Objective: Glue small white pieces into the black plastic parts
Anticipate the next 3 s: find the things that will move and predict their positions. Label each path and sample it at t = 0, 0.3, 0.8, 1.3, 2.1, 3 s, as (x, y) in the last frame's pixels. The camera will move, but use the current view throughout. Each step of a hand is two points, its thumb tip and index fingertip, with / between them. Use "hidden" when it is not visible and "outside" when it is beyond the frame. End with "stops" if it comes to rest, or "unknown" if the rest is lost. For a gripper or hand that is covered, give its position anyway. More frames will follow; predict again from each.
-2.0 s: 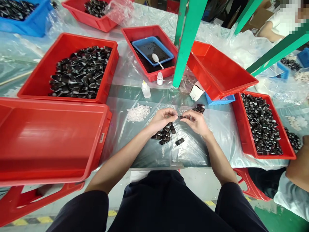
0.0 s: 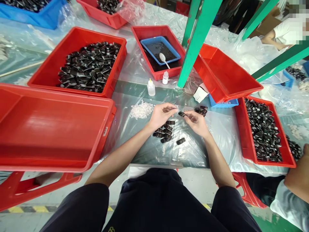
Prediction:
small black plastic part: (182, 114) (182, 113) (182, 115) (181, 115) (202, 109) hidden
small black plastic part: (181, 141) (181, 141) (181, 141) (181, 141) (181, 141) (182, 119)
left hand: (179, 110)/(176, 110) (181, 112)/(179, 111) (182, 115)/(178, 114) (182, 116)/(178, 115) (173, 113)/(174, 111) (173, 112)/(174, 114)
right hand: (182, 116)/(181, 114) (183, 115)/(181, 113) (182, 116)/(180, 114) (183, 115)/(180, 114) (202, 108)/(200, 108) (178, 121)/(181, 119)

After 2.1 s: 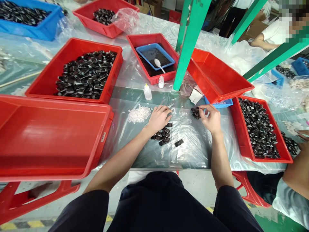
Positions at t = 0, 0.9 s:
small black plastic part: (179, 143) (178, 121)
right hand: (197, 110)/(195, 110) (175, 123)/(178, 121)

